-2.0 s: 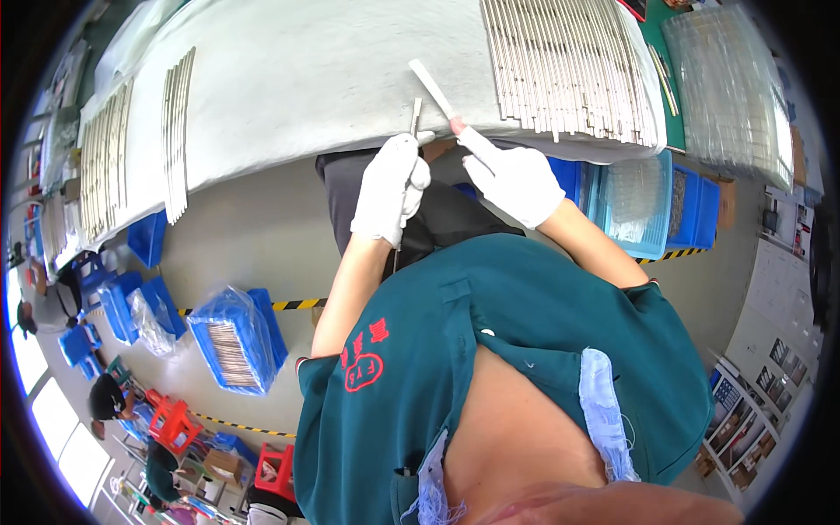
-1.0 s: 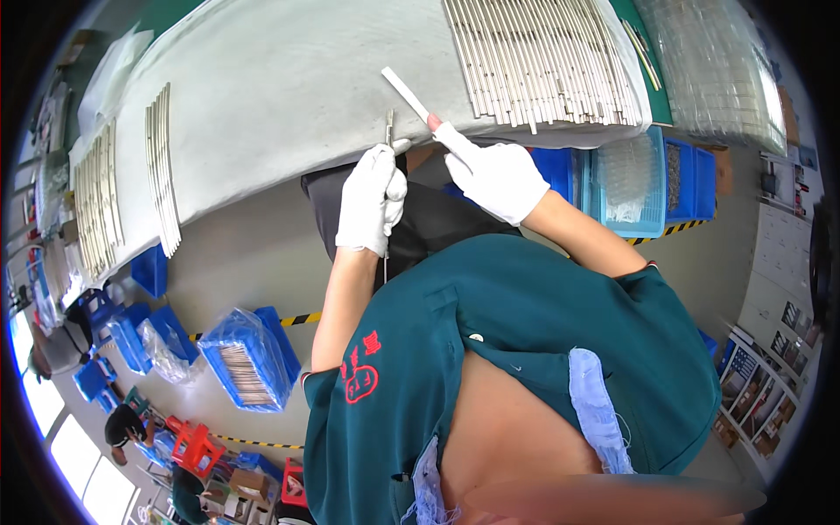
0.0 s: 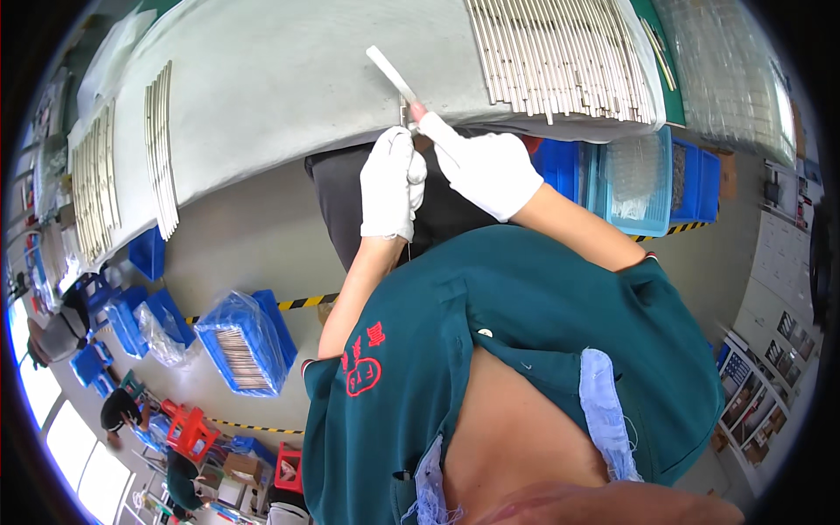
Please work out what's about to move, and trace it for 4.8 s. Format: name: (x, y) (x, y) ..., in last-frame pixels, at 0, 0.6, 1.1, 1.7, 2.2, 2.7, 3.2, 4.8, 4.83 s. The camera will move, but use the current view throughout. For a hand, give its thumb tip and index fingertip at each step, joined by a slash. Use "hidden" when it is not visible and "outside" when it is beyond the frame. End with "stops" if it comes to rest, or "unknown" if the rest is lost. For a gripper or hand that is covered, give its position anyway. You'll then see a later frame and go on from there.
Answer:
flat metal hand file: (404, 88) (409, 89) (433, 70) (579, 17) (527, 22) (427, 35) (419, 72) (416, 106) (421, 112)
thin steel rod: (406, 177) (406, 176) (403, 197) (661, 43) hidden hidden hidden hidden hidden
thin steel rod: (168, 142) (168, 142) (168, 142) (168, 142) (188, 124) (260, 89) (339, 166) (332, 188) (331, 187)
left hand: (404, 134)/(417, 138) (401, 135)/(414, 140) (414, 144)/(433, 150) (232, 130)/(188, 130) (226, 106)/(203, 114) (260, 81)/(251, 75) (356, 143)/(359, 139) (368, 155)/(367, 144) (367, 154)/(366, 144)
right hand: (445, 153)/(417, 103) (444, 154)/(422, 104) (446, 141)/(434, 103) (624, 54)/(608, 50) (550, 88)/(551, 63) (456, 104)/(440, 71) (477, 129)/(446, 82) (478, 158)/(455, 134) (478, 159)/(455, 134)

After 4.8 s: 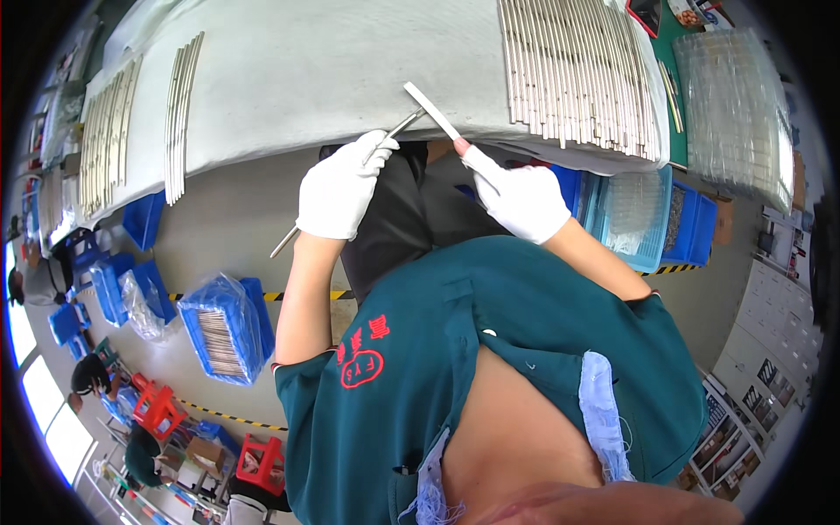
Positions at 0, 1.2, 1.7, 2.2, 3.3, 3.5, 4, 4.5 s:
flat metal hand file: (441, 119) (431, 115) (438, 90) (443, 96) (427, 102) (417, 83) (434, 91) (427, 86)
thin steel rod: (345, 177) (357, 164) (362, 159) (413, 173) (414, 184) (412, 181) (415, 170) (413, 171)
left hand: (384, 152)/(384, 142) (384, 149)/(391, 143) (386, 152)/(394, 146) (421, 138)/(436, 135) (419, 141)/(429, 139) (418, 144)/(424, 139) (420, 140)/(431, 136) (418, 137)/(431, 135)
right hand: (488, 173)/(470, 146) (479, 167)/(448, 136) (479, 149)/(464, 123) (477, 157)/(461, 131) (462, 162)/(438, 115) (452, 154)/(430, 108) (461, 160)/(447, 119) (455, 156)/(437, 107)

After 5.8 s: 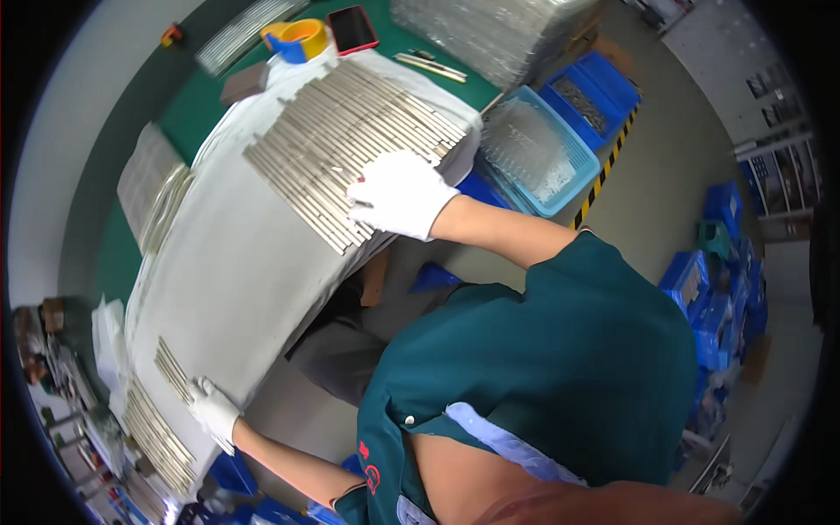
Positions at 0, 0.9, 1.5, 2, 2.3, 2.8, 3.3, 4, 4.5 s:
flat metal hand file: (339, 171) (317, 272) (329, 284) (328, 285) (332, 283) (317, 268) (312, 285) (310, 276) (320, 258)
thin steel rod: (189, 383) (283, 347) (306, 365) (305, 366) (304, 367) (303, 364) (305, 361) (306, 361) (320, 350)
left hand: (201, 380)/(189, 382) (295, 329)/(299, 323) (322, 334)/(319, 323) (321, 341)/(310, 324) (321, 342)/(310, 324) (321, 340)/(310, 322) (323, 332)/(316, 320) (323, 335)/(319, 322) (330, 326)/(336, 316)
right hand: (358, 214)/(363, 200) (370, 291)/(326, 268) (388, 286)/(350, 282) (384, 283)/(347, 287) (388, 282)/(348, 285) (374, 279)/(336, 274) (375, 288)/(334, 287) (375, 283)/(330, 284) (380, 277)/(372, 273)

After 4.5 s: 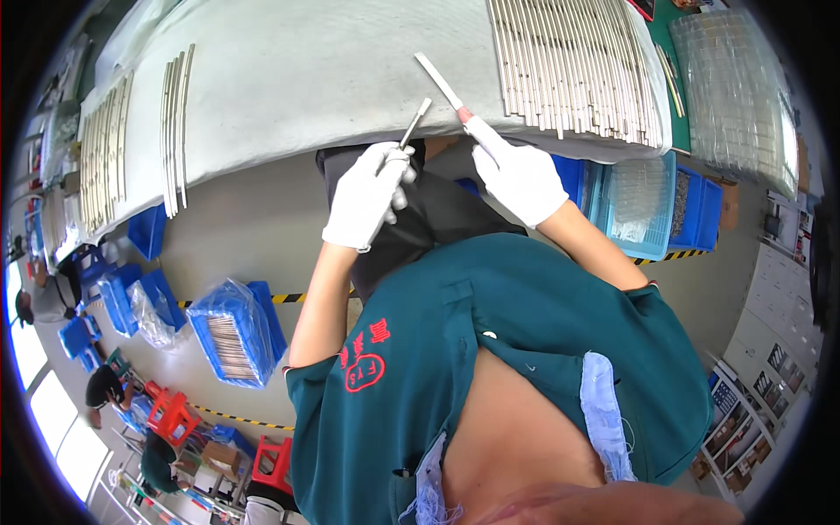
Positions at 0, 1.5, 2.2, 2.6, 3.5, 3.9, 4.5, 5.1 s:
flat metal hand file: (449, 93) (426, 102) (418, 89) (425, 96) (439, 113) (442, 81) (525, 72) (551, 54)
thin steel rod: (385, 173) (413, 180) (413, 176) (414, 172) (378, 162) (380, 158) (486, 106) hidden
left hand: (400, 159)/(410, 154) (417, 138)/(429, 136) (417, 138)/(428, 136) (416, 138)/(428, 135) (408, 136)/(422, 147) (406, 135)/(422, 144) (367, 125)/(352, 88) (208, 125)/(190, 122)
right hand: (486, 161)/(481, 150) (464, 165)/(437, 121) (454, 162)/(431, 114) (456, 160)/(435, 113) (496, 165)/(463, 132) (481, 146)/(453, 108) (561, 95)/(527, 89) (569, 120)/(559, 104)

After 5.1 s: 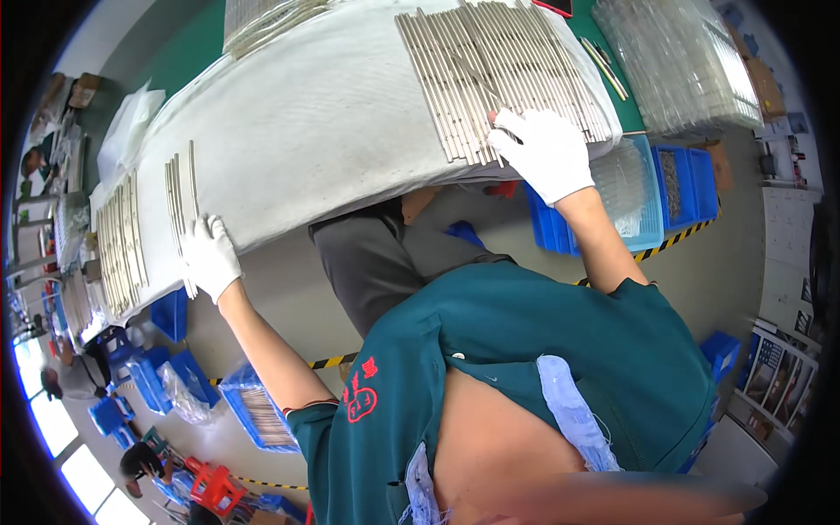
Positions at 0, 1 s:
flat metal hand file: (480, 92) (409, 161)
thin steel rod: (196, 210) (343, 240)
left hand: (212, 218)/(196, 216) (361, 219)/(363, 217)
right hand: (513, 146)/(500, 136) (461, 208)/(427, 170)

